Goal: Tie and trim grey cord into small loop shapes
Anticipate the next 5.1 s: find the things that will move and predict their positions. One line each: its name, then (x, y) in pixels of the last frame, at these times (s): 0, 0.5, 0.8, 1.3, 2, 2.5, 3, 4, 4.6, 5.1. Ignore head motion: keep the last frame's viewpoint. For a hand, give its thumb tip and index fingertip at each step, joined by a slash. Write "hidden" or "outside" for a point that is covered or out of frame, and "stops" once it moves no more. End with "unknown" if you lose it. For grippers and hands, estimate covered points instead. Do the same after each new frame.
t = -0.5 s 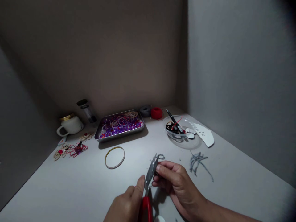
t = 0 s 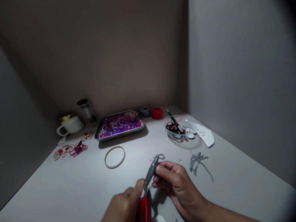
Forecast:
red-handled scissors: (147, 195) (147, 195) (147, 194) (147, 193) (151, 194) (130, 175) (128, 174) (126, 172) (120, 177) (86, 187)
short piece of grey cord: (155, 169) (156, 168) (156, 166) (156, 167) (156, 171) (154, 164) (159, 168) (152, 172) (149, 177) (156, 169)
right hand: (153, 166)/(154, 171) (154, 165)/(155, 171) (155, 164)/(156, 170) (155, 164)/(155, 168) (154, 168)/(153, 172) (155, 162)/(155, 167) (159, 163)/(161, 166) (151, 170)/(153, 174) (148, 176)/(152, 180) (154, 169)/(158, 172)

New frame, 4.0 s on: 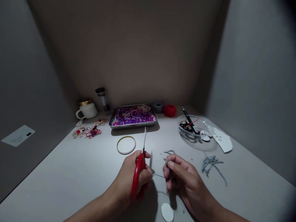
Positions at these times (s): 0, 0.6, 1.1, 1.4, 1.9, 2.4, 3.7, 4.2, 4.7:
red-handled scissors: (141, 158) (137, 161) (101, 165) stops
short piece of grey cord: (167, 163) (164, 166) (172, 161) (170, 166) (166, 176) (163, 190) (164, 183) (162, 184) (165, 180)
left hand: (155, 172)/(149, 157) (139, 167)/(139, 166) (101, 171)/(102, 161) (138, 185)/(140, 185) (166, 184)/(163, 194) (162, 188)/(160, 194) (161, 184)/(159, 191) (161, 180)/(161, 188) (147, 169)/(153, 172)
right hand: (166, 160)/(167, 165) (163, 165)/(165, 169) (170, 160)/(173, 163) (169, 164)/(172, 170) (164, 171)/(165, 180) (159, 181)/(163, 190) (167, 174)/(164, 178) (158, 180)/(158, 183) (161, 176)/(166, 184)

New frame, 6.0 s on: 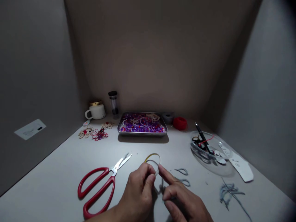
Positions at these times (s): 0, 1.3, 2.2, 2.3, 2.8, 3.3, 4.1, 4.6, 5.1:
thin white tape roll with yellow core: (152, 165) (151, 164) (152, 165) (152, 165) (151, 166) (152, 165) (163, 169) (166, 177) (157, 165)
left hand: (153, 175)/(154, 182) (153, 174)/(154, 179) (155, 174)/(155, 182) (155, 175)/(155, 181) (154, 176)/(155, 182) (155, 175)/(156, 181) (160, 180)/(162, 186) (158, 194)/(167, 190) (157, 176)/(158, 191)
right hand: (168, 199)/(165, 204) (169, 199)/(167, 205) (175, 191)/(171, 194) (173, 192)/(169, 196) (172, 197)/(169, 204) (172, 196)/(169, 203) (173, 191)/(172, 199) (182, 205)/(175, 208) (179, 196)/(174, 198)

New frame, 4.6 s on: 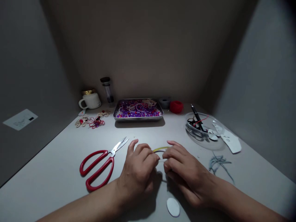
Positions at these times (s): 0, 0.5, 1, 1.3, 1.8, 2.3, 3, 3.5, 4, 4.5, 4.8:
thin white tape roll with yellow core: (160, 154) (151, 145) (149, 145) (149, 145) (150, 145) (151, 145) (158, 151) (160, 152) stops
short piece of grey cord: hidden hidden (161, 174) (165, 163) (170, 161) (162, 172) hidden hidden hidden hidden hidden
left hand: (152, 168)/(161, 164) (151, 153)/(152, 165) (149, 158)/(151, 167) (150, 160)/(152, 167) (150, 156)/(152, 166) (151, 157)/(155, 167) (156, 160)/(161, 164) (158, 162)/(158, 166) (158, 158)/(155, 167) (159, 163)/(156, 168) (155, 166)/(155, 171)
right hand: (173, 175)/(167, 177) (171, 168)/(166, 169) (166, 174)/(164, 178) (171, 164)/(168, 168) (172, 164)/(170, 168) (167, 170)/(164, 174) (168, 162)/(166, 166) (167, 165)/(163, 168) (167, 165)/(163, 168) (168, 165)/(163, 169) (168, 168)/(163, 172)

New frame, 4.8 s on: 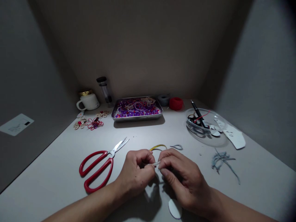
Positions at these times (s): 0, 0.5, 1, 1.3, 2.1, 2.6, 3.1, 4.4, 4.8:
thin white tape roll with yellow core: (158, 154) (158, 154) (158, 149) (155, 143) (157, 152) (158, 153) (158, 154) (160, 152) (160, 152)
left hand: (153, 167)/(153, 172) (154, 166)/(153, 172) (145, 161)/(150, 151) (152, 157)/(151, 163) (151, 167)/(154, 174) (151, 168)/(153, 173) (150, 169)/(151, 175) (156, 156)/(154, 164) (155, 156)/(153, 164)
right hand: (167, 169)/(161, 174) (166, 169)/(161, 173) (168, 161)/(166, 165) (167, 157)/(164, 160) (166, 169)/(161, 171) (165, 166)/(162, 170) (164, 166)/(161, 171) (169, 156)/(166, 158) (169, 157)/(165, 159)

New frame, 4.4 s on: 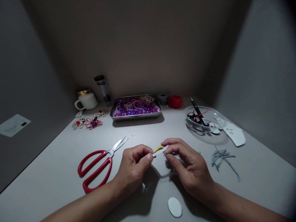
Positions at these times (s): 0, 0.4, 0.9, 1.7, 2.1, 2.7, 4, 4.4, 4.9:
thin white tape roll with yellow core: (160, 150) (160, 150) (160, 151) (161, 150) (160, 147) (148, 145) (148, 145) (155, 144) (153, 145)
short piece of grey cord: (165, 154) (165, 155) (163, 161) hidden hidden hidden hidden hidden hidden
left hand: (155, 155)/(154, 162) (155, 154)/(153, 162) (154, 160)/(153, 167) (149, 162)/(157, 165) (144, 156)/(157, 151) (154, 161)/(163, 162) (156, 160)/(162, 164) (156, 156)/(162, 157) (155, 158)/(161, 163)
right hand: (169, 154)/(165, 156) (168, 156)/(165, 157) (170, 161)/(165, 163) (171, 156)/(167, 159) (174, 151)/(170, 157) (174, 167)/(162, 166) (171, 167)/(163, 168) (170, 177)/(161, 175) (172, 171)/(164, 173)

